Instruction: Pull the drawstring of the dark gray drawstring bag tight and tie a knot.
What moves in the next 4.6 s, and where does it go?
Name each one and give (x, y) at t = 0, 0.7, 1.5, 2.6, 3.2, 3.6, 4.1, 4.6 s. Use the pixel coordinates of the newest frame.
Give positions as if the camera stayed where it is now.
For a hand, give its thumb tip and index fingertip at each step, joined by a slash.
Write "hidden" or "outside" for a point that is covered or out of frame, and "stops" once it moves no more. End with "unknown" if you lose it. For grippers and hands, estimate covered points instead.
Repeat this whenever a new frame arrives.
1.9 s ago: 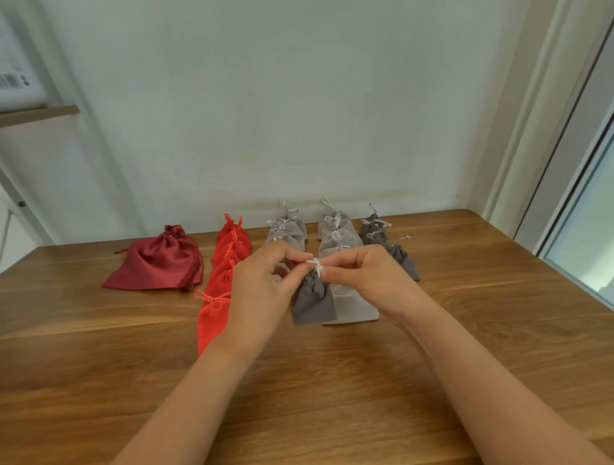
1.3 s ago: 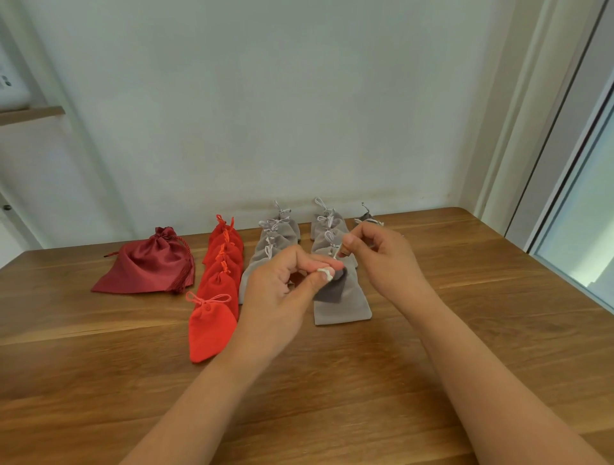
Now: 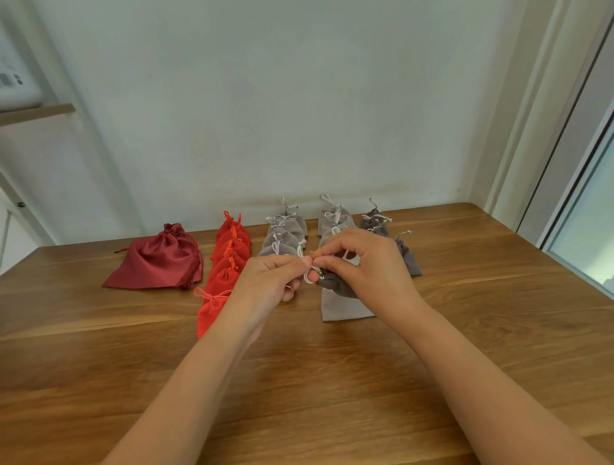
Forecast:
small dark gray drawstring bag: (339, 285) (325, 277) (335, 272) (317, 292) (346, 288) (339, 299) (302, 290) (321, 277)
left hand: (312, 258)/(320, 274) (312, 269)/(301, 260) (313, 277)/(299, 270) (320, 265)/(329, 254) (315, 273)/(328, 265) (318, 264)/(322, 262) (306, 252)/(306, 259) (317, 250)/(321, 243)
right hand: (315, 259)/(313, 257) (318, 247)/(313, 252) (314, 283)/(311, 265) (327, 272)/(342, 255) (338, 260)/(366, 241) (328, 262)/(336, 248) (317, 263)/(329, 252) (327, 263)/(339, 249)

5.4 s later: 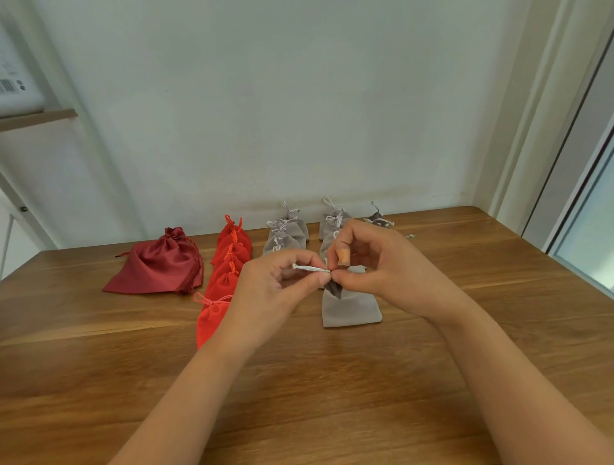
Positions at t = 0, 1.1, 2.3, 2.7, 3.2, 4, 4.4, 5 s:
small dark gray drawstring bag: (334, 288) (343, 298) (318, 292) (292, 283) (269, 291) (321, 296) (327, 274) (319, 269)
left hand: (330, 278)/(330, 271) (321, 280)/(327, 280) (319, 254)/(319, 258) (295, 239)/(301, 250) (283, 245)/(280, 246) (304, 261)/(305, 267) (307, 260)/(306, 263) (307, 261)/(315, 249)
right hand: (333, 275)/(345, 264) (330, 278)/(350, 263) (325, 246)/(309, 244) (318, 246)/(307, 243) (311, 258)/(303, 249) (305, 270)/(297, 253) (314, 259)/(313, 258) (317, 252)/(318, 252)

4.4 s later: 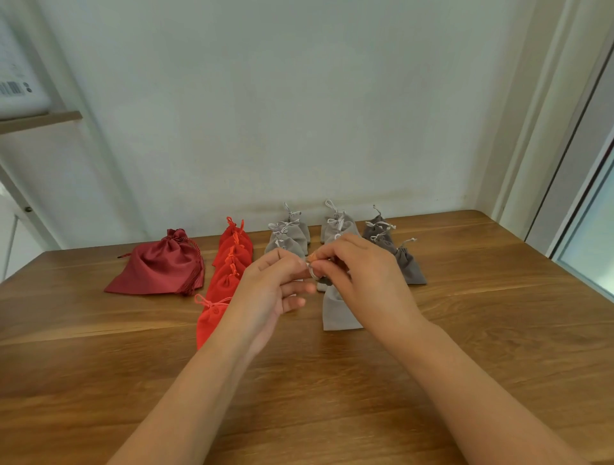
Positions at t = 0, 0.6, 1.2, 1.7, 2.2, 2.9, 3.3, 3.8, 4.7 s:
small dark gray drawstring bag: (327, 277) (319, 272) (339, 274) (337, 287) (343, 306) (315, 259) (359, 308) (402, 283) (409, 283)
left hand: (307, 263)/(306, 265) (307, 264)/(315, 251) (312, 273)/(309, 265) (311, 263)/(312, 258) (315, 274)/(324, 269) (341, 281)/(346, 284) (355, 289)/(361, 266) (387, 281)/(382, 278) (381, 266)/(382, 265)
right hand: (315, 262)/(313, 260) (318, 254)/(318, 255) (309, 279)/(306, 257) (320, 261)/(321, 254) (328, 268)/(344, 255) (349, 262)/(373, 248) (370, 270)/(386, 249) (442, 271)/(443, 252) (409, 278)/(416, 260)

